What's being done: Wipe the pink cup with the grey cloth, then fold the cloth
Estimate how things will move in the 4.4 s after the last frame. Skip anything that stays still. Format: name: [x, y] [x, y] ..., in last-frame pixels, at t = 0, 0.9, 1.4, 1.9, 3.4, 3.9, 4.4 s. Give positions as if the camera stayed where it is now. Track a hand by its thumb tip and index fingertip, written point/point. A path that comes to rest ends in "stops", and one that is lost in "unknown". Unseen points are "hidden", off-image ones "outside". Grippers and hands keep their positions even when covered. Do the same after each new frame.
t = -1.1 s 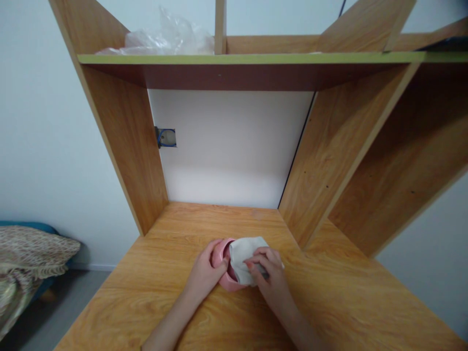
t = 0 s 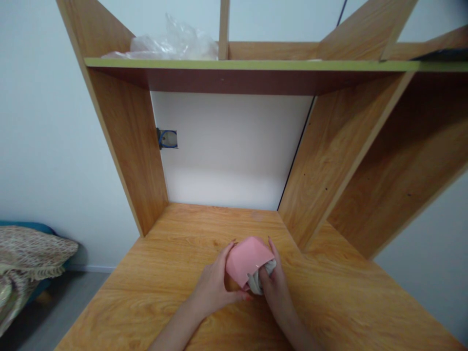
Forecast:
pink cup: [248, 261] [244, 262] [240, 267] [242, 270] [242, 262] stops
left hand: [248, 298]/[232, 243] [243, 289]/[234, 253] [240, 292]/[233, 251] [241, 296]/[236, 250] [246, 287]/[235, 252] [242, 284]/[234, 252] [244, 288]/[233, 251]

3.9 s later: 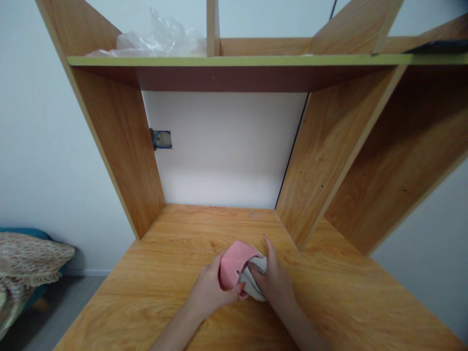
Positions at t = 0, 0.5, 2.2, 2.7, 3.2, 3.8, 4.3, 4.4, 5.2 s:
pink cup: [238, 265] [238, 266] [236, 268] [238, 269] [248, 264] [239, 262] [239, 267] [239, 269] [246, 262]
grey cloth: [253, 279] hidden [252, 282] [253, 288] [257, 288] [253, 283] [255, 288] [254, 293] [257, 286]
left hand: [238, 285]/[230, 252] [241, 289]/[230, 252] [237, 291]/[225, 251] [242, 298]/[229, 251] [247, 304]/[231, 248] [242, 291]/[230, 253] [238, 294]/[230, 251] [236, 296]/[229, 252] [247, 297]/[231, 249]

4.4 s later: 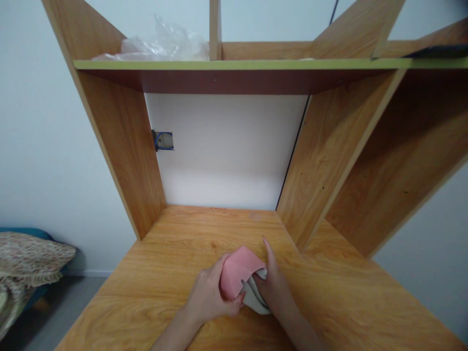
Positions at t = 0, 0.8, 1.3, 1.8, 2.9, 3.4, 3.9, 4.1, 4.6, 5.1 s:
pink cup: [240, 270] [247, 263] [241, 266] [237, 271] [240, 265] [236, 271] [237, 269] [241, 263] [243, 262] [237, 271]
left hand: [238, 298]/[231, 253] [249, 299]/[232, 250] [243, 293]/[231, 252] [239, 297]/[230, 254] [244, 292]/[229, 252] [238, 291]/[228, 255] [242, 287]/[229, 249] [245, 295]/[222, 243] [244, 297]/[230, 256] [241, 294]/[229, 257]
right hand: [253, 269]/[265, 240] [259, 261]/[268, 240] [257, 263]/[266, 239] unknown

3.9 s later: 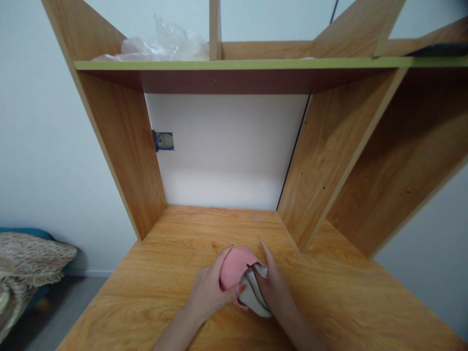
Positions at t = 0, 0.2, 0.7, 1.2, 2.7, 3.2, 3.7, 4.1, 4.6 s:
pink cup: [238, 269] [241, 263] [243, 262] [237, 271] [246, 261] [244, 262] [240, 270] [240, 273] [242, 267]
left hand: [242, 287]/[229, 249] [246, 295]/[223, 242] [245, 297]/[231, 256] [241, 294]/[229, 257] [248, 297]/[234, 255] [245, 294]/[231, 257] [240, 297]/[234, 258] [240, 299]/[235, 262] [243, 288]/[231, 249]

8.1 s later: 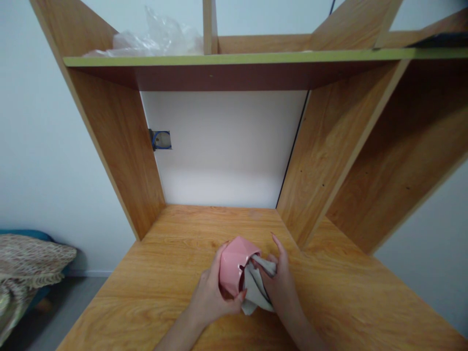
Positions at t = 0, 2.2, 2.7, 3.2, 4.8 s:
grey cloth: [257, 288] hidden [255, 302] [254, 302] [253, 298]
left hand: [243, 293]/[223, 243] [243, 299]/[231, 253] [239, 299]/[229, 252] [239, 294]/[230, 250] [242, 295]/[230, 256]

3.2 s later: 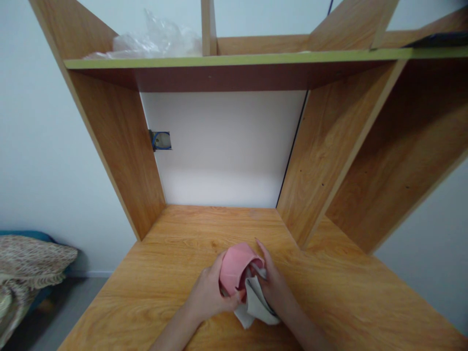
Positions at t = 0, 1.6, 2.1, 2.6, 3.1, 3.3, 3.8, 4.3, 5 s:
left hand: [239, 294]/[230, 250] [242, 294]/[231, 256] [241, 292]/[229, 254] [242, 298]/[231, 256] [244, 298]/[232, 255] [245, 298]/[232, 255] [245, 298]/[232, 252] [249, 296]/[228, 243] unknown
right hand: [252, 268]/[257, 242] [248, 269]/[260, 240] [255, 262]/[266, 238] [253, 268]/[261, 240] [253, 265]/[260, 241] [254, 263]/[262, 241] [254, 262]/[261, 240] [258, 258]/[265, 239] [257, 259]/[266, 240]

